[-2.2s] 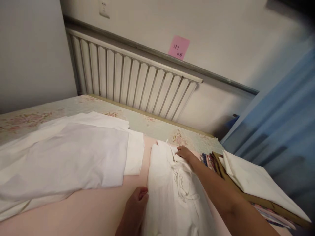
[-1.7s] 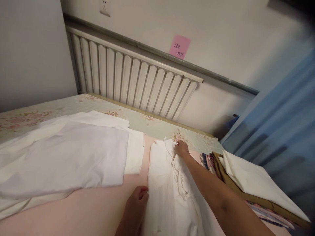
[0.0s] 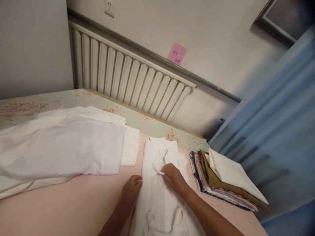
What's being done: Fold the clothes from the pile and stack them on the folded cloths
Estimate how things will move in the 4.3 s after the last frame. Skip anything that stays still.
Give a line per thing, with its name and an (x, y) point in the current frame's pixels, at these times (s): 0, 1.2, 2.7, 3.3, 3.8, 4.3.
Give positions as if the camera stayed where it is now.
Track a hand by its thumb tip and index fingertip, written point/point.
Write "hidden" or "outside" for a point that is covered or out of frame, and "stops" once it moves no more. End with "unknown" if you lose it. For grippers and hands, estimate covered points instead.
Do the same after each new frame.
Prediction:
right hand: (166, 175)/(163, 177) (164, 187)/(161, 189) (145, 144)/(148, 145) (150, 143)/(151, 141) (146, 142)/(148, 141) (153, 144)/(153, 142)

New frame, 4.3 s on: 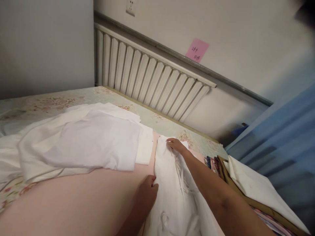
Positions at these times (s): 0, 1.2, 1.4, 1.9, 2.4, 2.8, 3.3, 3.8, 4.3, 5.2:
white sleeveless dress with ties: (174, 192) (175, 197) (176, 200) (177, 213) (176, 212) (176, 214) (178, 215) (179, 219) stops
left hand: (155, 185)/(156, 180) (155, 184)/(158, 184) (156, 186)/(158, 186) (156, 188)/(158, 190) (156, 188)/(158, 189) (156, 187)/(157, 190) (156, 188)/(157, 191) (157, 187)/(157, 192) (157, 186)/(156, 192) (168, 203)/(172, 198)
right hand: (167, 144)/(166, 142) (179, 153)/(179, 151) (186, 157)/(187, 152) (176, 206)/(175, 201) (169, 201)/(171, 197) (166, 200)/(165, 195) (155, 226)/(155, 202) outside/(147, 223) outside/(144, 230) (201, 222)/(196, 217)

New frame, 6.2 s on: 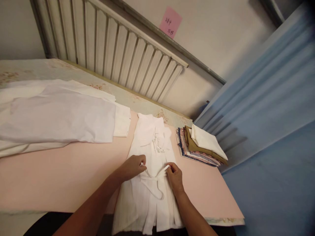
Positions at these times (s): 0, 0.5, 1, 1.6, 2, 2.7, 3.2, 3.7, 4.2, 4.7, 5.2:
right hand: (167, 167)/(166, 166) (166, 172)/(164, 164) (169, 174)/(166, 173) (170, 170)/(168, 169) (172, 168)/(173, 163) (176, 166)/(178, 162) (178, 165)/(181, 162) unknown

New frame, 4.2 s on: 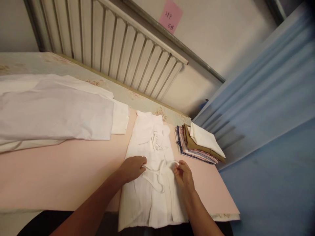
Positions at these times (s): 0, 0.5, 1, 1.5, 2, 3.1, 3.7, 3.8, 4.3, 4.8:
left hand: (142, 167)/(144, 168) (139, 167)/(141, 167) (141, 170)/(142, 170) (141, 169)/(143, 171) (147, 172)/(148, 172) (149, 171)/(151, 177) (148, 174)/(148, 179) (148, 175)/(148, 179) (147, 178)/(148, 182) (145, 180)/(149, 180)

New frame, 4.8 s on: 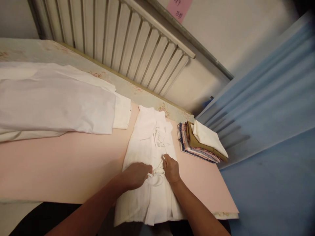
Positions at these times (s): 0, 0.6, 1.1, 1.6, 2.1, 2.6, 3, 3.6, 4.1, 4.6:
left hand: (146, 176)/(150, 176) (149, 176)/(151, 180) (148, 156)/(149, 149) (144, 157)/(147, 155) stops
right hand: (165, 159)/(163, 157) (167, 157)/(164, 157) (171, 163)/(171, 155) (163, 210)/(156, 201) (161, 213)/(151, 199) (162, 212)/(151, 200) (162, 212)/(151, 201) (161, 211)/(152, 202) (161, 206)/(150, 197) (159, 207)/(148, 195)

